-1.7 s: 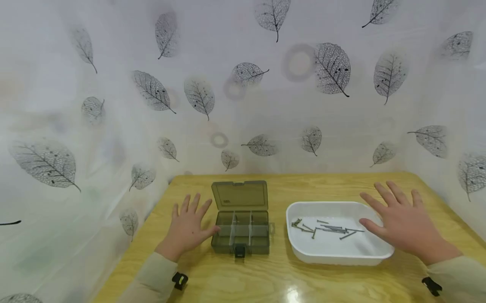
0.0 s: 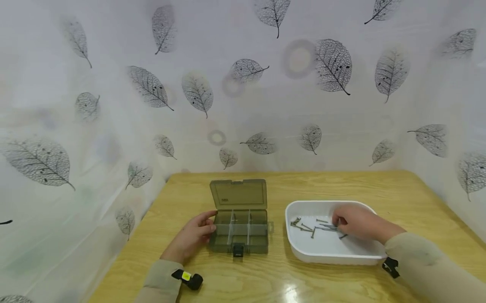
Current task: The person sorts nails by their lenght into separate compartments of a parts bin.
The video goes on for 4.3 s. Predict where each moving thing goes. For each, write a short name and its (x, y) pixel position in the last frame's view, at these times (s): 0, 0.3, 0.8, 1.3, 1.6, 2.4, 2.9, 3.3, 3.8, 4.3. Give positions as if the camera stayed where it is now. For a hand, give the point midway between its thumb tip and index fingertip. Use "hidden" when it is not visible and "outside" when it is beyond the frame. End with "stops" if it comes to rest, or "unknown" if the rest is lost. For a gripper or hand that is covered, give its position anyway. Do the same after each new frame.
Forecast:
long silver nail: hidden hidden (329, 227) (310, 216) (284, 218) (261, 225) (255, 241) stops
right hand: (336, 228) (337, 231) (337, 228) (316, 217) (292, 219) (262, 227) (273, 224) (290, 222) (319, 222) (334, 231)

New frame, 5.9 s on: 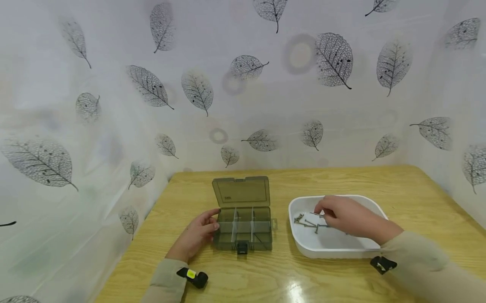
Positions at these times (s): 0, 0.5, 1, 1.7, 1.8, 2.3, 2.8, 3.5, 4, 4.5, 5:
long silver nail: (317, 215) (282, 210) (262, 206) hidden hidden hidden hidden hidden hidden hidden hidden
long silver nail: hidden hidden hidden hidden hidden hidden hidden hidden (339, 225) (336, 217) (312, 215)
right hand: (320, 215) (285, 212) (264, 208) (265, 214) (270, 215) (300, 219) (330, 219) (340, 226) (342, 227) (334, 219) (309, 216)

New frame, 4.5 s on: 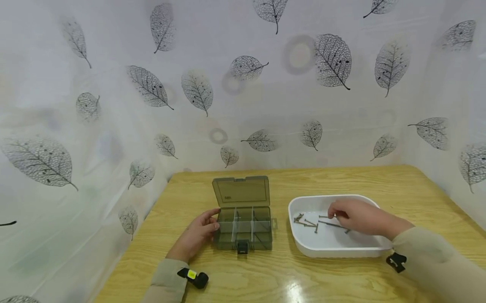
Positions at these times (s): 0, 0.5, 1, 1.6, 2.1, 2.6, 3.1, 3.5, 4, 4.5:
long silver nail: (336, 216) (312, 214) (277, 215) (260, 219) hidden hidden hidden hidden hidden hidden
right hand: (333, 218) (309, 215) (275, 217) (258, 222) (266, 220) (283, 217) (309, 218) (330, 221) (334, 226) (332, 227)

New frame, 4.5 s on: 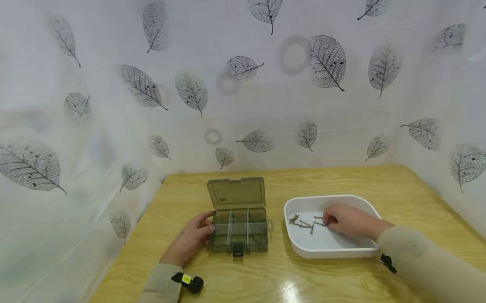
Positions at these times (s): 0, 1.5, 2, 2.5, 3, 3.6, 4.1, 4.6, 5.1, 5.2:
long silver nail: (323, 225) (295, 215) (271, 213) (258, 209) hidden hidden hidden hidden hidden hidden
right hand: (327, 228) (295, 217) (270, 213) (257, 209) (257, 212) (272, 216) (303, 216) (334, 218) (341, 222) (341, 222)

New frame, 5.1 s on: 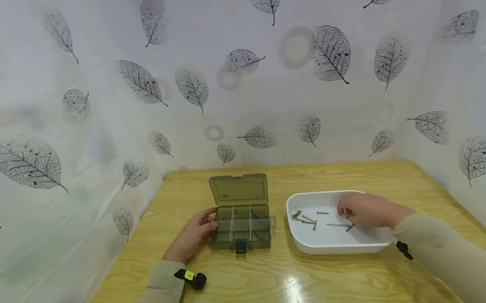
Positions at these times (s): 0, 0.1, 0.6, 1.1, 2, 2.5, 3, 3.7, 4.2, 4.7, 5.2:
long silver nail: (349, 216) (348, 216) (347, 216) (333, 215) (289, 209) (263, 204) (256, 205) (260, 225) stops
right hand: (345, 219) (345, 218) (345, 217) (333, 216) (287, 211) (260, 207) (254, 204) (284, 204) (328, 213) (334, 223) (346, 225)

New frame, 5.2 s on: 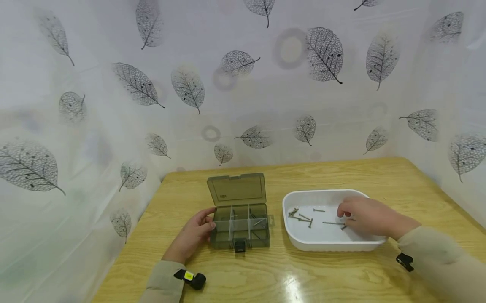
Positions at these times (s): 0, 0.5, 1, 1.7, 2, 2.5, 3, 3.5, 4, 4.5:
long silver nail: (333, 223) (333, 223) (329, 224) (323, 212) (306, 213) (276, 216) (258, 222) (260, 234) stops
right hand: (342, 222) (340, 224) (335, 224) (328, 214) (310, 214) (280, 218) (261, 223) (267, 223) (285, 220) (314, 217)

